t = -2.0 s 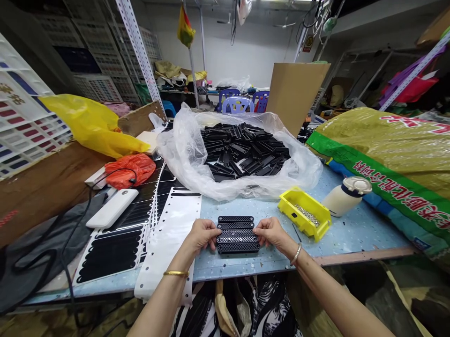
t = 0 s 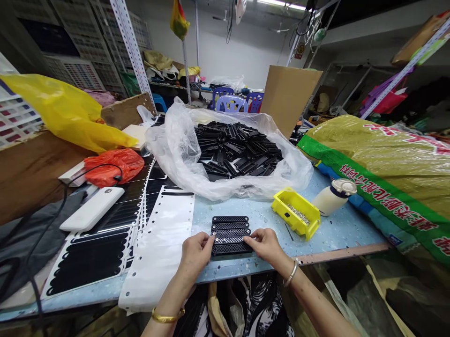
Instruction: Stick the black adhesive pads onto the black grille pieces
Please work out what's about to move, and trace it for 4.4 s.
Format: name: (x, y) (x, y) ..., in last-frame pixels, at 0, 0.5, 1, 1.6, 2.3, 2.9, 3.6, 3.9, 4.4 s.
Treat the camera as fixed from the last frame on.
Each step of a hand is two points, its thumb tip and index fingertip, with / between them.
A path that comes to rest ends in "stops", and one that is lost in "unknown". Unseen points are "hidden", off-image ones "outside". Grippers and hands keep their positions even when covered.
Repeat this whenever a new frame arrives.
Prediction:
left hand: (214, 235)/(212, 246) (215, 239)/(214, 245) (215, 236)/(213, 245) (218, 236)/(212, 242) (223, 240)/(226, 240) (217, 246)/(217, 251) (217, 251)/(216, 253) stops
right hand: (245, 236)/(250, 244) (248, 237)/(251, 243) (248, 238)/(252, 243) (249, 237)/(253, 243) (259, 244)/(258, 247) (293, 218)/(296, 220) (265, 238)/(266, 241) (249, 245)/(247, 251) (250, 240)/(246, 238)

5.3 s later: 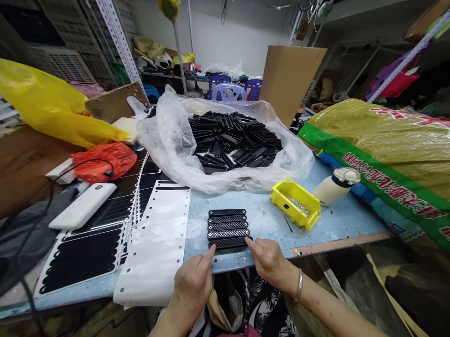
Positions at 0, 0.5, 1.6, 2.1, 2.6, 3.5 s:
right hand: (258, 248)/(245, 240) (265, 250)/(250, 241) (266, 253)/(249, 239) (263, 249)/(250, 243) (262, 253)/(248, 240) (251, 238)/(251, 235)

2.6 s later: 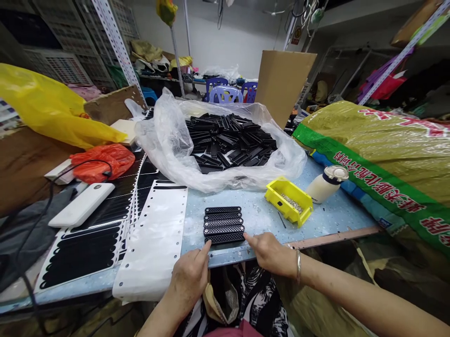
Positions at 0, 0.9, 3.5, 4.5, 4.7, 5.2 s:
left hand: (205, 254)/(214, 240) (205, 255)/(213, 240) outside (213, 235)/(205, 243) stops
right hand: (256, 247)/(243, 236) (246, 234)/(246, 231) (241, 231)/(246, 234) stops

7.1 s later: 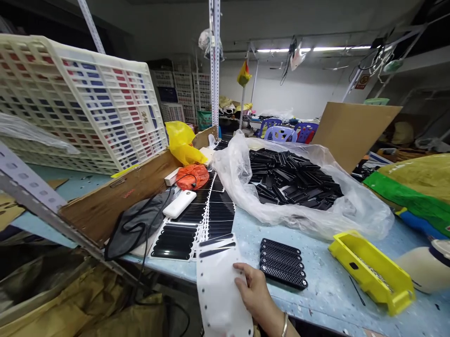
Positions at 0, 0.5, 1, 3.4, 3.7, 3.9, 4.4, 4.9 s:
white backing sheet: (222, 287) (238, 305) (253, 313) (257, 310) stops
black adhesive pad: (216, 241) (240, 265) (253, 277) (282, 267) (286, 270) (279, 264) (286, 288) (305, 284)

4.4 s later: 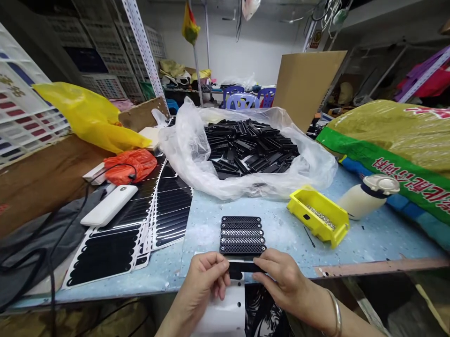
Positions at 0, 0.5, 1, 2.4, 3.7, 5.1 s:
black adhesive pad: (244, 267) (264, 252) (254, 251) (237, 255) stops
black grille piece stack: (243, 250) (243, 250) (243, 250) (237, 260) stops
left hand: (232, 259)/(229, 275) (222, 258)/(218, 248) (220, 260)/(219, 255) (224, 263)/(227, 252) (224, 253)/(226, 254) (226, 250)/(225, 254)
right hand: (257, 272)/(250, 267) (272, 256)/(268, 252) (262, 256)/(257, 251) (252, 259)/(248, 255) (250, 255)/(248, 253) (253, 261)/(249, 248)

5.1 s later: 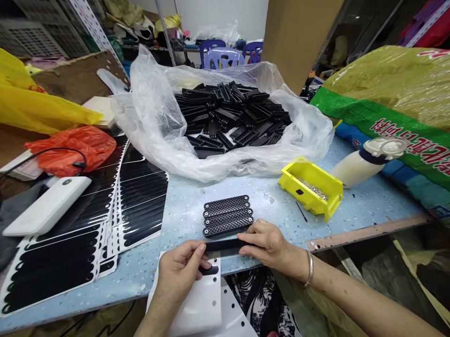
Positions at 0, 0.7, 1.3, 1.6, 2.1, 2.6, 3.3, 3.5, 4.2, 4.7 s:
white backing sheet: (197, 304) (197, 304) (197, 304) (197, 304) (197, 304) (197, 304) (197, 304) (197, 304) (176, 308) outside
left hand: (208, 244)/(209, 245) (210, 246)/(210, 247) (207, 248)/(207, 244) (240, 275)/(253, 248) (191, 267)/(202, 246) (215, 241)/(211, 255) (210, 245)/(212, 250) (210, 242)/(213, 251) (149, 293)/(149, 273) (146, 309)/(144, 334)
right hand: (241, 251)/(236, 237) (239, 248)/(254, 238) (258, 232)/(254, 243) (257, 233)/(252, 242) (258, 234)/(254, 245) (257, 235)/(253, 245) (258, 234)/(254, 244) (258, 232)/(254, 243) (207, 295)/(216, 304) (206, 322)/(203, 314)

